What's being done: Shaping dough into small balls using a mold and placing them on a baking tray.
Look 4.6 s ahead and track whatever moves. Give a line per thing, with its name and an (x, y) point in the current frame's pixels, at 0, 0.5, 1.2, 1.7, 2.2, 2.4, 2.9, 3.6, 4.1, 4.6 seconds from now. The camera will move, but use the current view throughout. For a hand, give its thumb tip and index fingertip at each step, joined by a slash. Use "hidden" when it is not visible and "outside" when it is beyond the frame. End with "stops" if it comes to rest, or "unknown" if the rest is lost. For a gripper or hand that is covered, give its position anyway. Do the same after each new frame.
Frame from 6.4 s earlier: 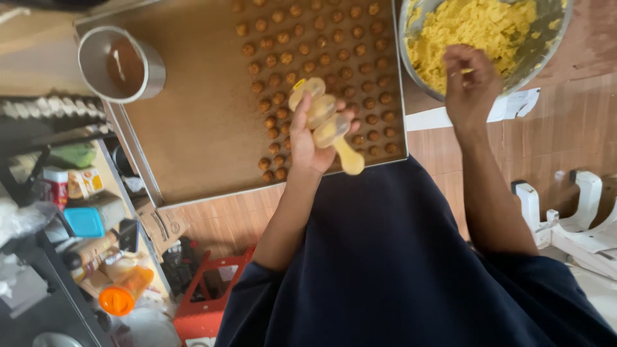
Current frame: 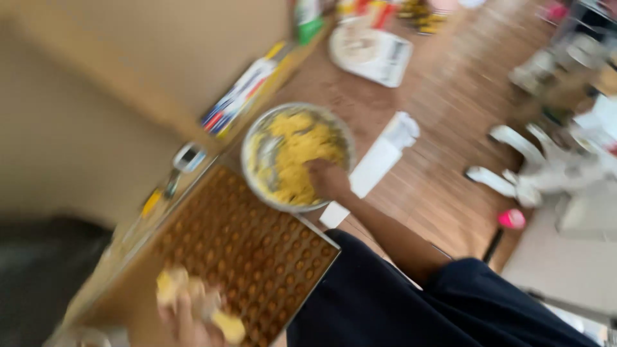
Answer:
yellow three-cavity mold with clear lid: (196, 299) (184, 301) (201, 291) (224, 285) (202, 291) (188, 295) (197, 298) (199, 293) (190, 284) (176, 292)
left hand: (169, 299)/(161, 284) (177, 298)/(155, 294) (188, 294)/(170, 288) (213, 283)/(184, 279) (197, 287)/(166, 284) (189, 295)/(164, 296) (177, 304)/(158, 299) (181, 298)/(167, 289) (167, 286)/(156, 276) (173, 282)/(171, 274)
right hand: (316, 179)/(308, 165) (306, 170)/(301, 170) (303, 168)/(297, 168) (302, 171)/(297, 171) (305, 171)/(297, 171) (303, 170)/(298, 170) (306, 168)/(302, 168) (311, 168)/(305, 165) (305, 157)/(300, 152) (309, 159)/(304, 156)

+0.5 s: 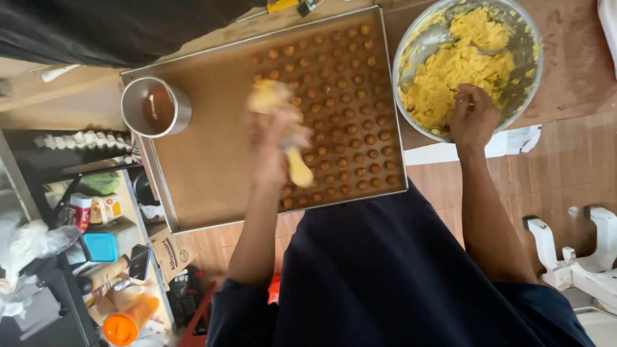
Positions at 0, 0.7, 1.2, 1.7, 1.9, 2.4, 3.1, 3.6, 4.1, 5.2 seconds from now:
yellow three-cavity mold with clear lid: (280, 120) (300, 125) (323, 137) (304, 126) (283, 119) (289, 129) (297, 126) (290, 111) (273, 107) (312, 114)
left hand: (279, 114)/(260, 94) (292, 118)/(275, 100) (318, 128)/(293, 102) (305, 119)/(277, 93) (286, 119)/(262, 103) (274, 119)/(257, 101) (282, 117)/(273, 98) (275, 96)/(268, 78) (277, 97)/(277, 88) (305, 100)/(299, 82)
right hand: (465, 95)/(460, 90) (465, 89)/(459, 85) (462, 92)/(456, 88) (462, 94)/(455, 88) (462, 92)/(456, 88) (466, 92)/(462, 89) (469, 96)/(467, 88) (482, 79)/(481, 69) (483, 85)/(481, 77) (480, 91)/(478, 82)

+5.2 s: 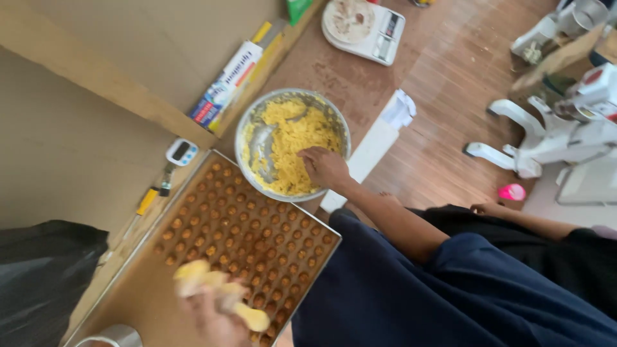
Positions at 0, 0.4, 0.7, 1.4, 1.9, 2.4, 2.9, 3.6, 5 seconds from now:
yellow three-cavity mold with clear lid: (214, 287) (204, 288) (213, 287) (201, 286) (224, 283) (244, 274) (235, 281) (213, 299) (230, 286)
left hand: (198, 288)/(185, 277) (194, 287)/(180, 276) (220, 284)/(195, 271) (207, 281)/(196, 269) (210, 279)/(193, 272) (223, 274)/(208, 262) (213, 284)/(198, 273) (216, 294)/(214, 285) (212, 300)/(217, 273)
right hand: (307, 160)/(301, 156) (304, 161)/(299, 157) (304, 163)/(299, 159) (307, 163)/(301, 159) (307, 163)/(301, 159) (308, 164)/(302, 160) (305, 160)/(300, 158) (303, 164)/(297, 156) (240, 308)/(203, 273)

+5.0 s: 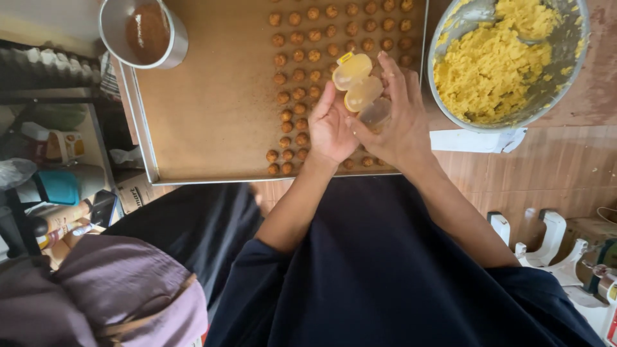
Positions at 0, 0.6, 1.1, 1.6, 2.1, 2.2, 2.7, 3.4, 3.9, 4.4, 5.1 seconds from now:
yellow three-cavity mold with clear lid: (363, 94) (359, 94) (348, 106) (352, 110) (345, 110) (344, 109) (346, 115) (344, 116) (344, 115) (277, 118) (189, 177)
small coated dough ball: hidden hidden hidden hidden (344, 86) (342, 85) hidden hidden hidden (347, 94) (266, 116)
small coated dough ball: hidden hidden hidden (350, 110) (342, 110) (341, 109) hidden hidden hidden (281, 111) (190, 168)
small coated dough ball: hidden hidden hidden (359, 130) (348, 131) (349, 130) hidden hidden hidden (300, 123) (211, 170)
left hand: (326, 84)/(358, 70) (324, 84)/(355, 69) (323, 85)/(342, 67) (317, 77)/(364, 75) (305, 77)/(351, 72) (305, 79)/(345, 73) (318, 88)/(331, 73) (326, 91)/(330, 74) (320, 88)/(326, 73) (228, 112)/(261, 90) (140, 193)/(159, 164)
right hand: (351, 120)/(386, 53) (343, 112)/(381, 46) (352, 105)/(368, 51) (388, 74)/(381, 48) (377, 88)/(375, 73) (364, 92)/(364, 82) (330, 99)/(351, 90) (326, 95)/(351, 87) (340, 90)/(348, 81) (356, 100)/(346, 80) (266, 128)/(258, 113)

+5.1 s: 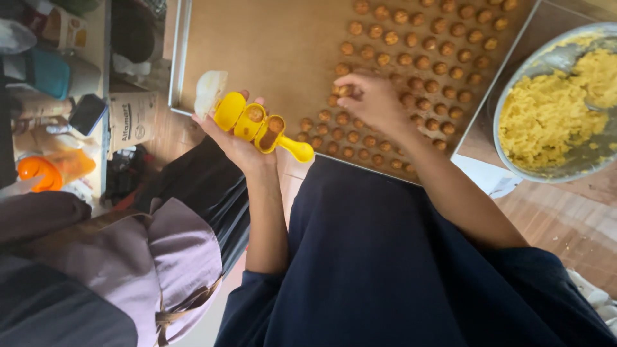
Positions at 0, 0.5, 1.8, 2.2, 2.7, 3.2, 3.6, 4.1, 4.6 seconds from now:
yellow three-cavity mold with clear lid: (251, 122) (250, 131) (308, 108) (297, 106) (235, 119) (239, 122) (245, 120) (247, 120) (252, 122)
small coated dough ball: (344, 91) hidden hidden hidden (303, 103) stops
small coated dough ball: (255, 114) (255, 123) hidden (316, 89) (315, 93) (310, 92) stops
small coated dough ball: (276, 124) (273, 137) hidden hidden (260, 119) (263, 122) (268, 120) (271, 121) (276, 121)
left hand: (197, 120)/(224, 96) (196, 127)/(223, 101) (276, 96)/(283, 72) (256, 94)/(275, 76) (185, 120)/(208, 97) (190, 124)/(212, 101) (196, 120)/(220, 97) (198, 120)/(222, 96) (206, 120)/(229, 96)
right hand: (338, 102)/(337, 84) (309, 116)/(303, 103) (308, 109)/(324, 97) (316, 96)/(323, 86) (317, 97)/(311, 89) (314, 99)/(306, 87) (317, 98)/(306, 86) (317, 101)/(307, 89) (308, 98)/(301, 85)

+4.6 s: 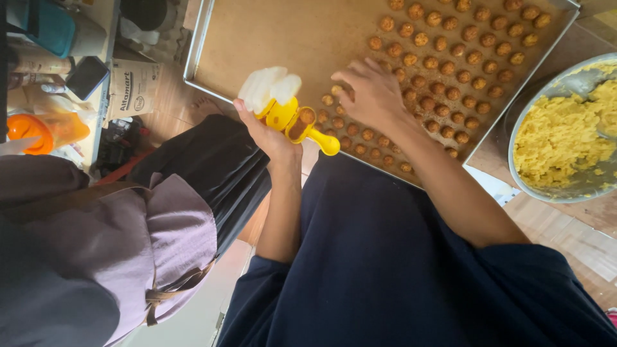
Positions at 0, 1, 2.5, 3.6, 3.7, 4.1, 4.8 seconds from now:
yellow three-cavity mold with clear lid: (281, 114) (310, 109) (266, 114) stops
small coated dough ball: (307, 117) (333, 120) (345, 76) hidden hidden hidden hidden
left hand: (236, 106)/(261, 84) (266, 96)/(283, 67) (217, 116)/(244, 87) (216, 117)/(245, 89) stops
right hand: (341, 97)/(336, 82) (332, 131)/(342, 110) (349, 88)/(339, 70) (345, 89)/(335, 75) (342, 95)/(331, 82) (340, 98)/(332, 84) (335, 104)/(324, 97)

